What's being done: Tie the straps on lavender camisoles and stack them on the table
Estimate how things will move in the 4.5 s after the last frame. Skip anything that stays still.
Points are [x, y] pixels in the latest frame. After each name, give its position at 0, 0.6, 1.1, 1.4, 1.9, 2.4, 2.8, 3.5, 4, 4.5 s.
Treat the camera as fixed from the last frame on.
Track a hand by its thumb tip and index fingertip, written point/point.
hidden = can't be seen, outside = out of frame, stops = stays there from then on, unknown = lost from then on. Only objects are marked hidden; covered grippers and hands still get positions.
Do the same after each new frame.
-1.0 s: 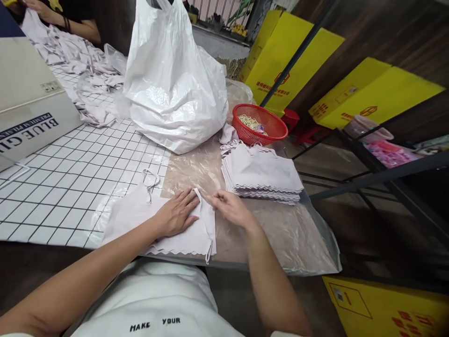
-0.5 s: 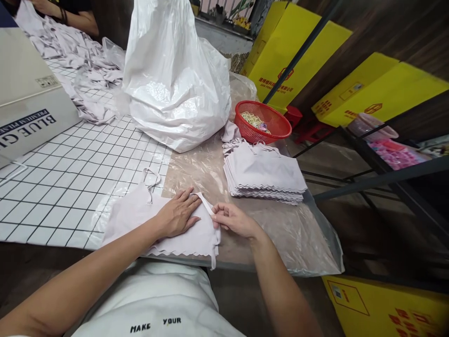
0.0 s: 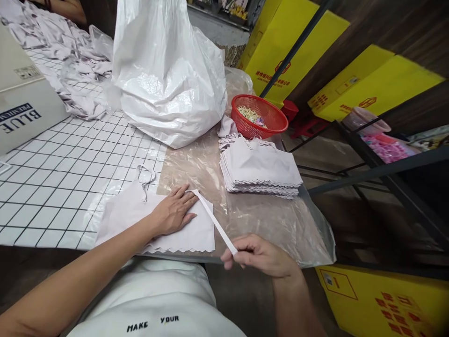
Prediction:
left hand: [195, 213]/[198, 197] [198, 206]/[200, 203] [207, 207]/[198, 213] [205, 189]/[196, 194] [192, 197]/[189, 198] [182, 209]/[182, 207] [182, 207]/[182, 208] [184, 206]/[183, 208] stops
right hand: [231, 252]/[220, 258] [210, 201]/[202, 199] [205, 190]/[199, 177] [196, 188]/[198, 192] [197, 188]/[199, 189] [189, 201]/[191, 202] [189, 202]/[192, 205] [189, 204]/[193, 207] [184, 202]/[187, 205] [185, 198]/[185, 200]

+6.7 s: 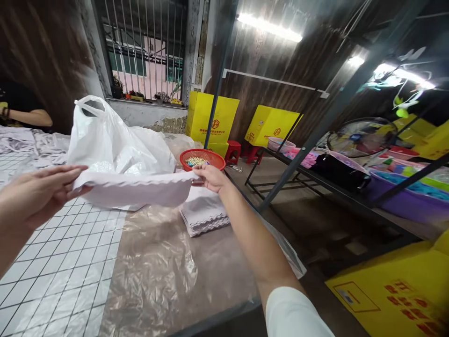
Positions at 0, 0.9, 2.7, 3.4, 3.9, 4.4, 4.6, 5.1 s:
lavender camisole: [137, 189] [204, 171] [202, 193] [188, 196] stops
bunch of crumpled lavender camisoles: hidden hidden hidden [45, 203] [74, 217] [86, 215] [98, 223] [97, 261]
left hand: [88, 162]/[96, 160] [186, 171]/[183, 172] [210, 202]/[207, 188] [74, 212]/[68, 210] [45, 218]/[64, 203] [53, 193]/[45, 197] [44, 193]/[32, 197] [42, 190]/[37, 187]
right hand: [190, 171]/[194, 169] [229, 170]/[232, 170] [211, 190]/[205, 185] unknown

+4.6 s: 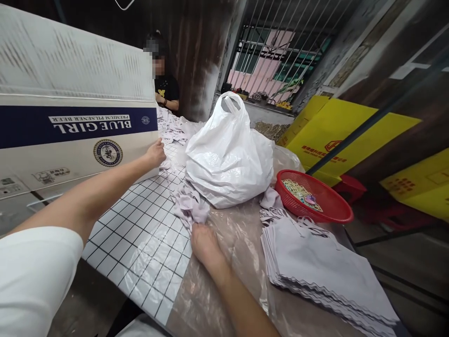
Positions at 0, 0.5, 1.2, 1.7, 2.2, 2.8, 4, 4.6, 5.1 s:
bunch of crumpled lavender camisoles: [191, 206] [188, 243] [183, 240] [192, 229] [207, 212] [229, 207] [216, 243] [188, 211] [174, 208]
lavender camisole: hidden hidden hidden hidden hidden hidden hidden [258, 282] [213, 274]
left hand: [167, 162]/[162, 162] [167, 159]/[165, 156] [193, 180]/[192, 178] [195, 222]/[190, 226] [200, 237]/[203, 216] [223, 230]/[228, 219] [223, 217]/[218, 220] [182, 213]/[185, 213] [183, 234]/[185, 232]
right hand: [197, 232]/[192, 232] [191, 241]/[192, 230] [183, 228]/[185, 218] [206, 210]/[203, 210] [207, 246]/[206, 234] [226, 222]/[222, 227] [207, 251]/[207, 243] [332, 275]/[319, 273] [255, 278]/[258, 278]

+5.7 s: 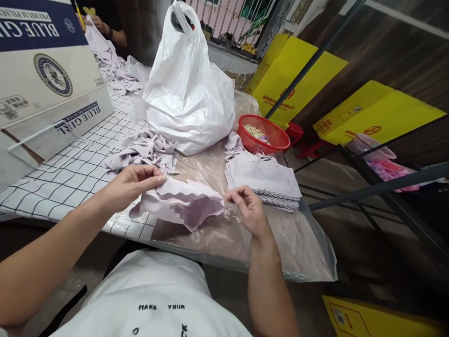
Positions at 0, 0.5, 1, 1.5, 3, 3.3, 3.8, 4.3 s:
lavender camisole: [182, 201] [175, 209] [183, 201] [181, 175] [197, 179] [179, 207] [187, 213] [189, 212]
left hand: [168, 178]/[161, 185] [152, 196]/[161, 197] [152, 191]/[147, 194] [141, 149]/[135, 162] [126, 143]/[119, 134] [145, 180]/[143, 172] [156, 207]/[157, 208] [160, 194]/[163, 197]
right hand: [231, 191]/[228, 195] [195, 228]/[194, 221] [225, 201]/[222, 202] [247, 180]/[237, 180] [261, 172]/[268, 176] [215, 199]/[225, 198] [212, 200]/[219, 202] [208, 193]/[211, 194]

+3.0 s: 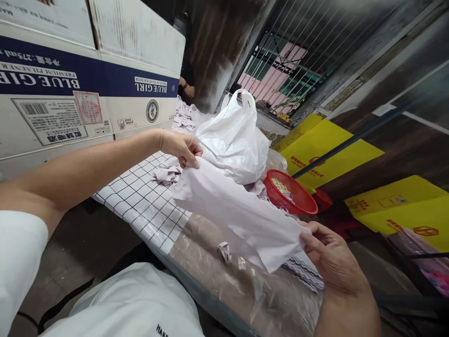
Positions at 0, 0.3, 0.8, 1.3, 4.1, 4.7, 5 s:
lavender camisole: [235, 213] [201, 232] [204, 241] [207, 240] [50, 232] [76, 238] [210, 205]
left hand: [198, 169]/[191, 161] [182, 196]/[182, 189] [181, 223]/[181, 225] [190, 213]/[191, 217] outside [27, 170]/[15, 176] [214, 121]/[205, 123]
right hand: [295, 229]/[298, 235] [238, 237]/[244, 241] [232, 238]/[236, 243] [230, 230]/[231, 231] [76, 274]/[77, 266] [112, 265]/[118, 259] [213, 247]/[212, 257]

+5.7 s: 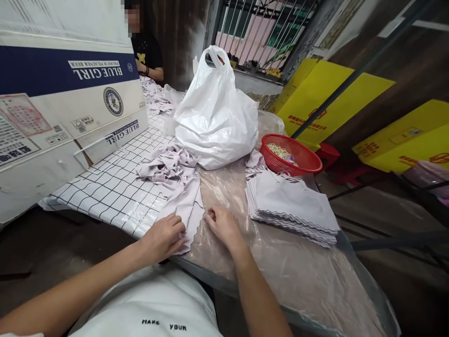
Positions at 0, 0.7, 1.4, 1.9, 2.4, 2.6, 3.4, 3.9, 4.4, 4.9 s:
lavender camisole: [182, 211] [178, 217] [191, 222] [170, 222] [176, 216] [184, 214] [226, 136] [197, 218] [191, 217] [192, 211]
left hand: [186, 239]/[183, 238] [155, 217]/[151, 214] [166, 220]/[154, 225] [154, 191]/[141, 194] [148, 192]/[138, 193] [151, 191]/[144, 189] [190, 108]/[191, 107] [173, 199]/[168, 204] [174, 193]/[166, 196] [171, 189]/[161, 192]
right hand: [206, 214]/[207, 214] [207, 214]/[211, 209] [243, 207]/[244, 208] [219, 203]/[218, 202] [214, 204]/[220, 209] [227, 200]/[234, 207] [279, 145]/[275, 143] [240, 210]/[233, 213] [227, 211]/[224, 211] [242, 215]/[242, 220]

